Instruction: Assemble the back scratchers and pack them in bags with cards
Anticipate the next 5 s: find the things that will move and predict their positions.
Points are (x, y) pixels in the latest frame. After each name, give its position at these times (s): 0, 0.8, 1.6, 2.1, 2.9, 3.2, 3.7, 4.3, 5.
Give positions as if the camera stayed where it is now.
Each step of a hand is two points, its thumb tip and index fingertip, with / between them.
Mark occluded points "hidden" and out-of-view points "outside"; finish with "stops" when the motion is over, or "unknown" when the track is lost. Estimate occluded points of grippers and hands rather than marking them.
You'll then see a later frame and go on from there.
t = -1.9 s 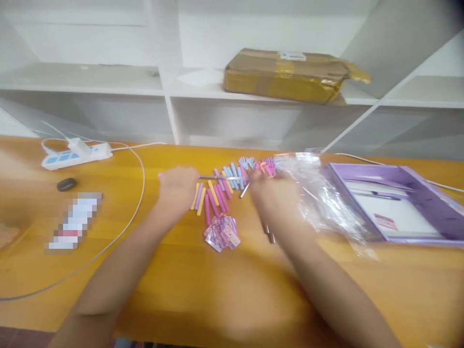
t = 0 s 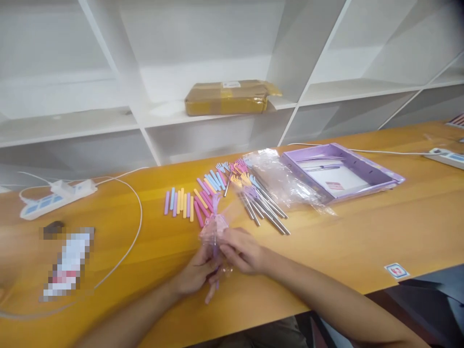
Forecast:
purple back scratcher with handle: (215, 251) (206, 248) (258, 195) (221, 236) (229, 221) (231, 218) (231, 219) (229, 223) (220, 237)
clear plastic bag: (225, 227) (222, 239) (193, 240) (163, 220) (166, 220) (168, 222) (171, 218) (170, 220) (175, 231)
left hand: (223, 258)/(228, 235) (221, 271)/(231, 294) (194, 238)/(204, 258) (171, 223)/(176, 226) (187, 219)/(184, 222) (190, 218)/(190, 217) (196, 221)/(198, 225) (198, 224)/(202, 225) (213, 240)/(218, 232)
right hand: (225, 252)/(211, 241) (222, 234)/(214, 235) (255, 188)/(257, 203) (222, 237)/(226, 245) (230, 223)/(229, 224) (233, 220)/(231, 221) (233, 220)/(228, 220) (231, 224)/(225, 223) (221, 241)/(217, 240)

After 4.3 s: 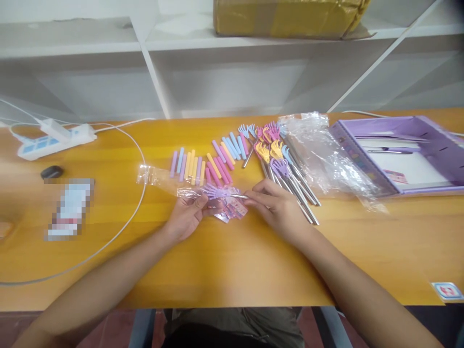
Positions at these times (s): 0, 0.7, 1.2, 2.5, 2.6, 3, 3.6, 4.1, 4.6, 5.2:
purple back scratcher with handle: (245, 198) (231, 213) (216, 206) (199, 204) (197, 204) (196, 215) (195, 212) (199, 211) (199, 204) (200, 206)
clear plastic bag: (173, 184) (178, 197) (176, 190) (172, 201) (174, 199) (183, 210) (183, 209) (194, 210) (193, 201) (196, 201)
left hand: (207, 195)/(211, 195) (223, 216)/(228, 205) (207, 197)/(209, 201) (223, 214)/(229, 209) (227, 222)/(234, 216) (237, 240)/(242, 239) (236, 245)/(243, 240) (235, 250)/(240, 249) (222, 209)/(230, 228) (226, 222)/(229, 229)
right hand: (248, 200)/(240, 197) (233, 218)/(227, 215) (235, 222)/(230, 193) (243, 214)/(239, 211) (238, 217)/(237, 217) (232, 237)/(233, 229) (224, 240)/(221, 223) (230, 265)/(238, 240) (234, 247)/(234, 246) (234, 238)/(231, 242)

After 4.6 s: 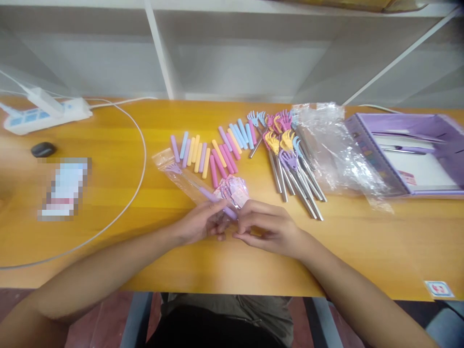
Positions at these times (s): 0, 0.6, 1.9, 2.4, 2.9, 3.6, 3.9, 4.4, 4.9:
purple back scratcher with handle: (202, 191) (204, 193) (243, 241) (239, 279) (238, 292) (237, 298) (236, 297) (234, 295) (238, 294)
clear plastic bag: (196, 189) (199, 188) (242, 236) (239, 266) (237, 274) (237, 279) (236, 280) (234, 277) (238, 275)
small pink printed card: hidden hidden hidden hidden (238, 188) (240, 191) (257, 216) (248, 206) (253, 198)
left hand: (228, 198)/(234, 218) (231, 211)/(234, 219) (233, 268)/(251, 267) (232, 217)/(232, 200) (233, 224)/(246, 211) (232, 225)/(246, 226) (233, 218)/(237, 221) (232, 210)/(229, 202) (230, 210)/(242, 209)
right hand: (238, 237)/(239, 236) (238, 229)/(236, 232) (241, 205)/(243, 215) (237, 268)/(238, 259) (245, 195)/(255, 193) (247, 194)/(264, 200) (253, 224)/(269, 222) (246, 215)/(250, 209) (258, 197)/(256, 208)

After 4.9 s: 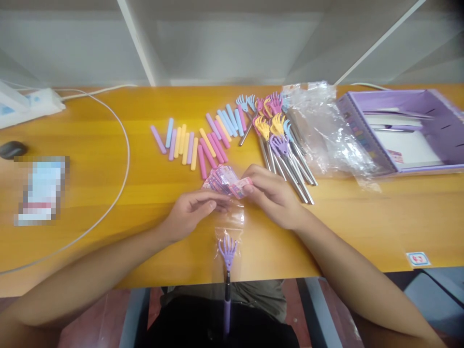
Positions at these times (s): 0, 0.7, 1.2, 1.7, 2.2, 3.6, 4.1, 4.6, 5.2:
purple back scratcher with handle: (228, 285) (229, 282) (228, 283) (227, 282) (228, 281) (227, 280) (232, 277) (230, 276) (228, 278)
small pink printed card: (241, 188) (232, 192) (230, 199) (228, 207) (229, 207) (229, 214) (235, 209) (233, 206) (229, 213)
left hand: (218, 202)/(231, 200) (202, 193)/(225, 193) (202, 194)/(228, 192) (204, 194)/(229, 192) (204, 195)/(231, 191) (207, 202)/(230, 189) (216, 199)/(224, 173) (234, 224)/(240, 214) (232, 222)/(239, 216)
right hand: (246, 187)/(244, 198) (238, 193)/(239, 189) (236, 199)/(232, 195) (238, 202)/(230, 203) (241, 192)/(237, 199) (235, 205)/(228, 207) (237, 188)/(241, 180) (239, 194)/(241, 193) (239, 192)/(237, 197)

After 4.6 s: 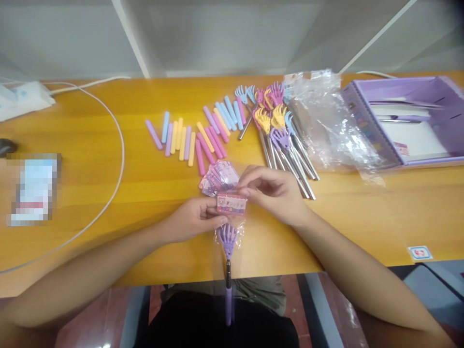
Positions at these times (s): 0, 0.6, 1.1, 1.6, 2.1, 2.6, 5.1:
purple back scratcher with handle: (228, 276) (226, 277) (225, 278) (223, 280) (226, 278) (223, 284) hidden
small pink printed card: (231, 203) (228, 210) (228, 211) (229, 213) (233, 205) (229, 204) hidden
left hand: (233, 222)/(239, 211) (231, 220)/(238, 213) (229, 223)/(239, 216) (229, 225)/(235, 225) (228, 213)/(239, 211) (227, 208)/(227, 218) (224, 251)/(221, 250)
right hand: (238, 191)/(239, 190) (237, 189)/(236, 194) (231, 200)/(225, 206) (223, 208)/(228, 216) (226, 212)/(225, 208) (250, 223)/(231, 213) unknown

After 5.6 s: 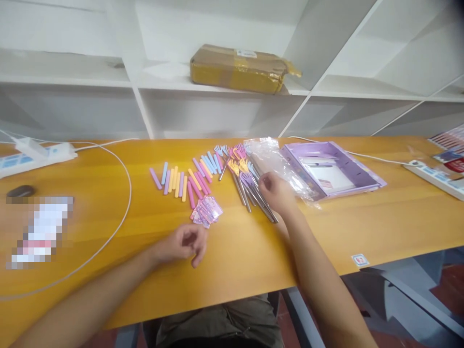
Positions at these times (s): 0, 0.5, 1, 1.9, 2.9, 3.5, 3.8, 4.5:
purple handle sleeve: (155, 178) (154, 180) (146, 180) (207, 221) (212, 219) (214, 223) (213, 219) (210, 215)
metal rod with purple claw: (257, 195) (257, 195) (262, 196) (292, 189) (256, 193) (252, 199) (249, 199) (250, 194)
left hand: (200, 252)/(192, 246) (159, 187)/(161, 182) (154, 186)/(155, 184) (210, 224)/(210, 221) (206, 221)/(212, 225) (208, 224)/(214, 226) (207, 221)/(214, 220) (206, 216)/(211, 213)
right hand: (262, 182)/(261, 182) (255, 192)/(260, 193) (258, 192)/(261, 193) (297, 172)/(291, 184) (264, 183)/(266, 193) (264, 184)/(264, 196) (265, 185)/(265, 198) (276, 176)/(271, 184)

